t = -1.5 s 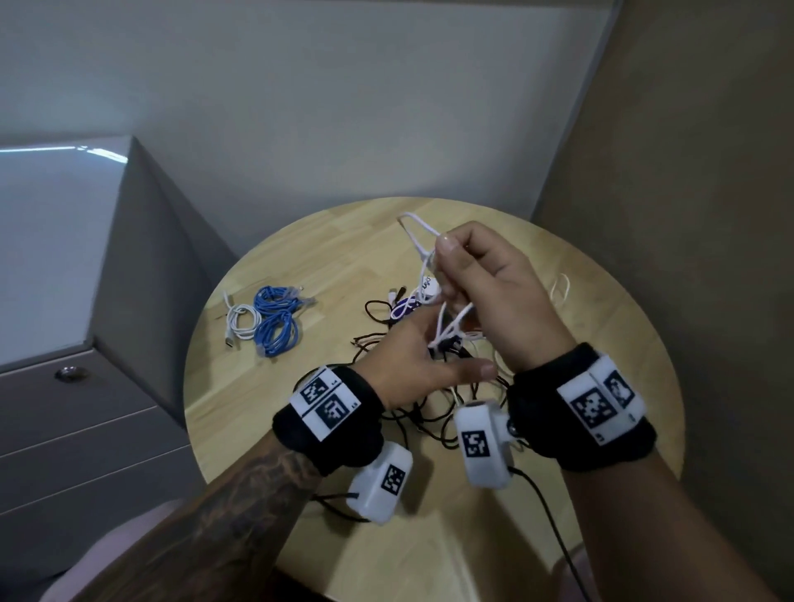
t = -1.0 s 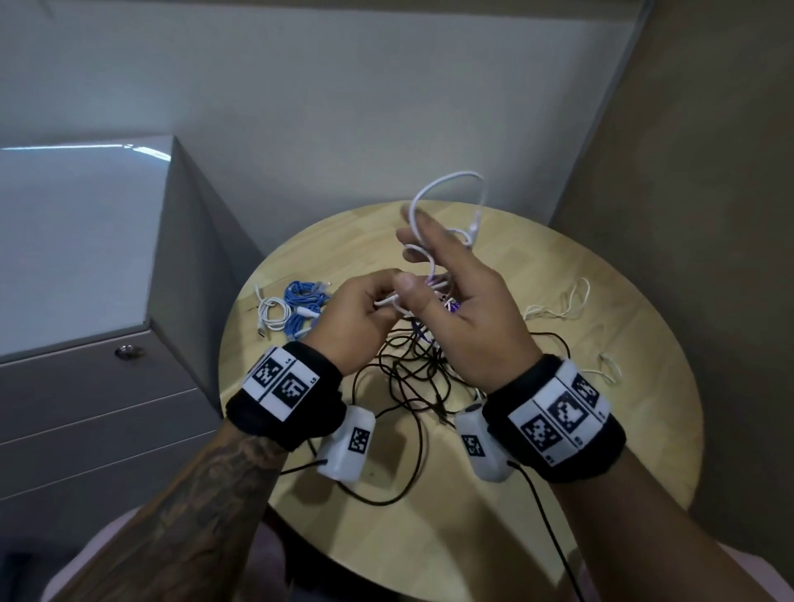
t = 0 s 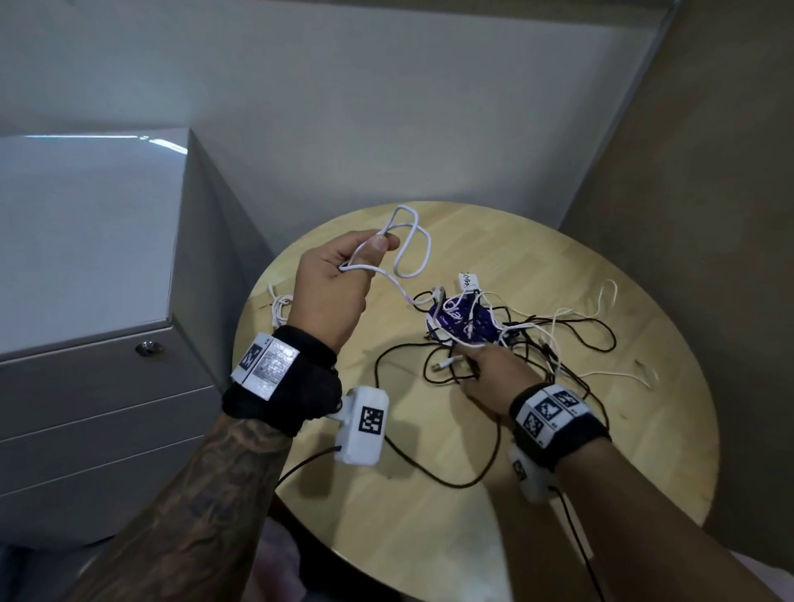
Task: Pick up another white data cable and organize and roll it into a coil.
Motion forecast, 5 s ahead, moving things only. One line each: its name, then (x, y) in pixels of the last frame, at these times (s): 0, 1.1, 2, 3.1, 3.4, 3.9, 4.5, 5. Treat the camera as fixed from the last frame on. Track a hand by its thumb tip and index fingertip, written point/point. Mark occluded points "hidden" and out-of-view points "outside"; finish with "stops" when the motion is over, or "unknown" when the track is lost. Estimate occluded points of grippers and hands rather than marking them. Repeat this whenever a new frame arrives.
white USB data cable: (395, 252) (477, 319) (403, 325) (462, 292) (400, 322) (458, 306) (383, 289) (458, 325)
tangled black cables: (515, 360) (496, 380) stops
left hand: (376, 236)/(393, 239) (472, 296)/(480, 322) (389, 271)/(405, 265) (444, 292)/(462, 296) (379, 260)/(387, 250) (445, 297)/(451, 323) (349, 255)/(361, 247) (458, 310)/(448, 351)
right hand: (463, 382)/(447, 353) (474, 326)/(473, 313) (415, 365)/(412, 373) (493, 294)/(481, 300) (415, 355)/(402, 358) (474, 306)/(464, 319) (434, 341)/(428, 361) (469, 313)/(468, 338)

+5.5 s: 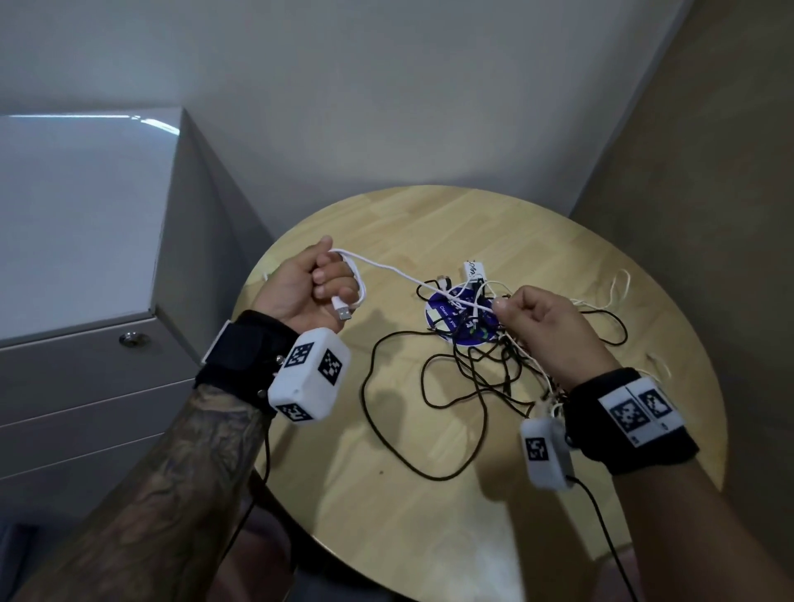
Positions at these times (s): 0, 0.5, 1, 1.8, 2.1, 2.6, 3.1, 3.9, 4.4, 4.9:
white USB data cable: (360, 273) (361, 278) (445, 316) (453, 333) (440, 318) (440, 311) (434, 314) (439, 326) (443, 325) (447, 306)
left hand: (334, 239)/(321, 261) (345, 243)/(363, 243) (445, 294)/(453, 320) (458, 327)/(444, 357) (443, 294)/(422, 327) (431, 279)/(418, 312) (421, 274)/(416, 307) (438, 283)/(425, 319) (437, 279)/(434, 316) (432, 273)/(448, 304)
right hand: (495, 301)/(509, 325) (397, 360)/(424, 394) (491, 299)/(480, 307) (455, 331)/(453, 332) (469, 314)/(461, 320) (435, 330)/(439, 336) (462, 321)/(455, 323) (460, 310)/(449, 318) (455, 305)/(454, 306) (436, 312)/(444, 296)

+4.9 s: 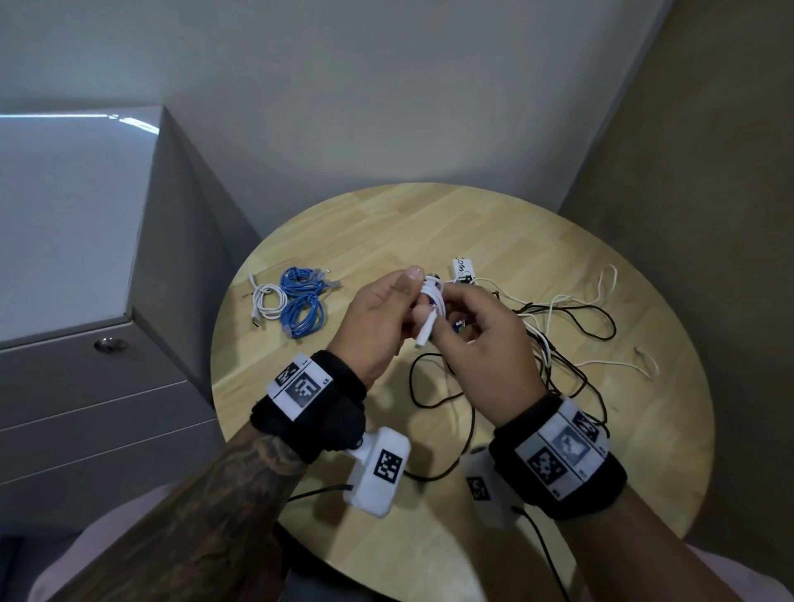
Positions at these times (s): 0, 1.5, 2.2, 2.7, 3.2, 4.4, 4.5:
white USB data cable: (431, 304) (429, 298) (433, 299) (428, 301) (437, 319) (445, 325) (443, 327)
left hand: (415, 271)/(431, 303) (430, 285)/(434, 279) (444, 296)/(442, 288) (432, 291)/(433, 280) (442, 312)/(439, 263) (454, 310)/(461, 310) (447, 311)/(459, 310)
right hand: (419, 311)/(427, 294) (470, 273)/(471, 255) (457, 288)/(470, 294) (458, 291)/(457, 284) (457, 297)/(453, 286) (462, 304)/(491, 263) (460, 304)/(487, 269)

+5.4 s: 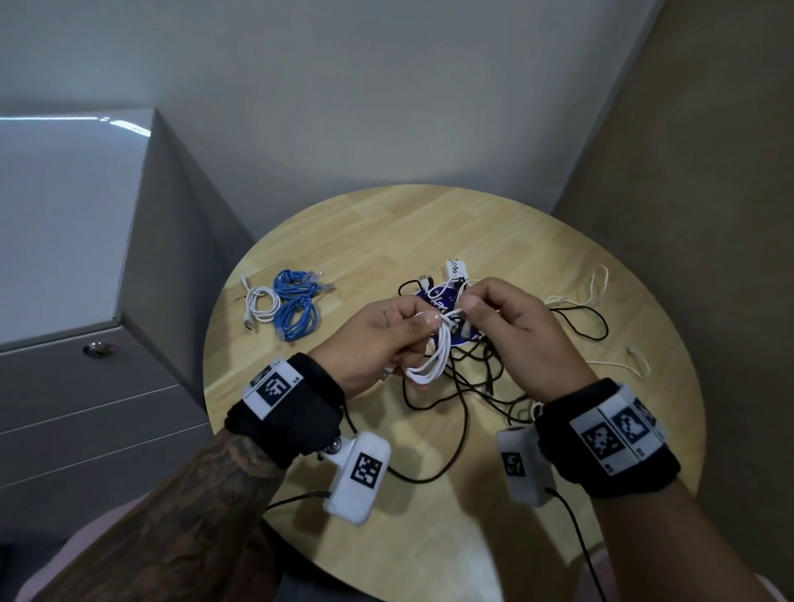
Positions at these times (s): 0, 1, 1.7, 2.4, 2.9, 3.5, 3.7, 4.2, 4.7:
white USB data cable: (434, 345) (427, 328) (428, 335) (418, 322) (416, 321) (416, 328) (408, 314) (339, 324) (264, 357)
white USB data cable: hidden (519, 320) (519, 320) (519, 320) (519, 320) (519, 320) (519, 320) (519, 320) (491, 327)
left hand: (439, 316)/(443, 326) (420, 292)/(443, 313) (427, 306)/(440, 315) (414, 297)/(415, 261) (417, 299)/(423, 292) (407, 304)/(417, 296) (398, 289)/(407, 292) (320, 302)/(330, 301) (236, 349)/(233, 347)
right hand: (462, 300)/(459, 318) (445, 321)/(440, 334) (453, 310)/(440, 312) (422, 325)/(423, 309) (429, 323)/(426, 307) (461, 304)/(471, 312) (451, 308)/(464, 315) (443, 323)/(453, 336) (480, 343)/(488, 347)

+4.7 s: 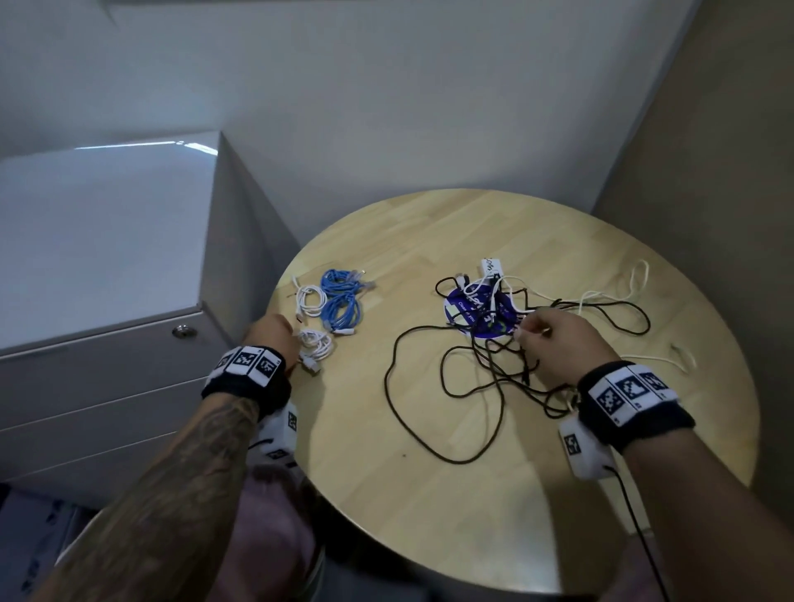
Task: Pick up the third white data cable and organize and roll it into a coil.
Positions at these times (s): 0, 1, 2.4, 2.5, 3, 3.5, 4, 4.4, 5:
white USB data cable: (527, 313) (555, 219) (512, 229) (511, 226) (439, 212) (405, 202) (480, 246) (502, 285) (481, 283)
tangled black cables: (502, 369) (539, 343) (543, 323) (548, 315) (532, 343) stops
left hand: (291, 340)/(288, 338) (543, 309)/(554, 307) (529, 291)/(533, 282) (518, 276)/(516, 293) (432, 231)/(454, 230) (421, 207)/(444, 210) (496, 250)/(519, 279) (497, 284)/(493, 322) (463, 283)/(464, 298)
right hand: (517, 334)/(525, 338) (581, 200)/(564, 200) (538, 235)/(533, 241) (543, 240)/(539, 240) (557, 311)/(563, 329) (555, 295)/(569, 280) (491, 292)/(486, 313) (533, 270)/(558, 294) (507, 279)/(516, 302)

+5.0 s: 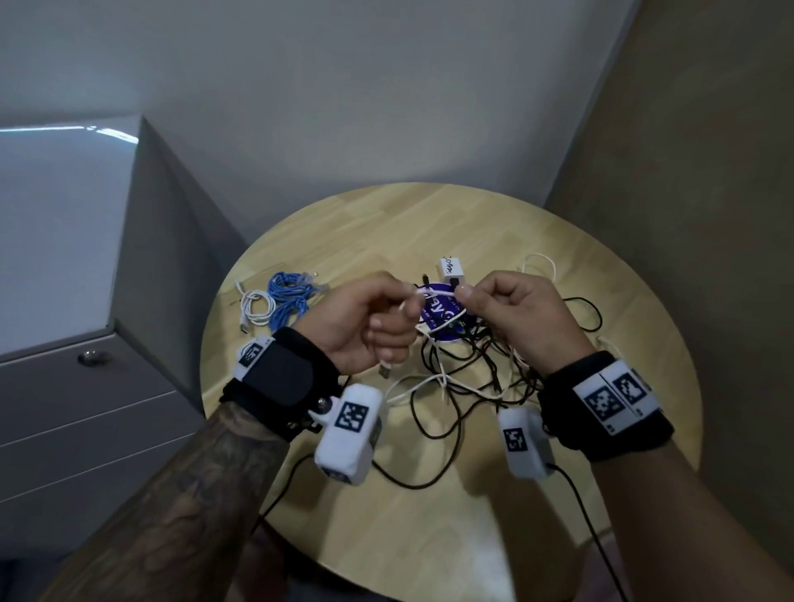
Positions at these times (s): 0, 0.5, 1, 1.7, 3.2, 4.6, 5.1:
white USB data cable: (432, 304) (383, 312) (383, 315) (379, 296) (446, 314) (389, 268) (383, 286)
left hand: (416, 292)/(417, 310) (352, 251)/(364, 239) (362, 253)/(370, 243) (358, 254)/(370, 244) (440, 301)/(438, 341) (369, 249)/(379, 252) (385, 268)/(396, 281)
right hand: (463, 285)/(473, 309) (391, 349)/(387, 353) (402, 329)/(408, 352) (403, 347)/(396, 357) (459, 303)/(460, 311) (433, 325)/(430, 340) (415, 340)/(406, 347)

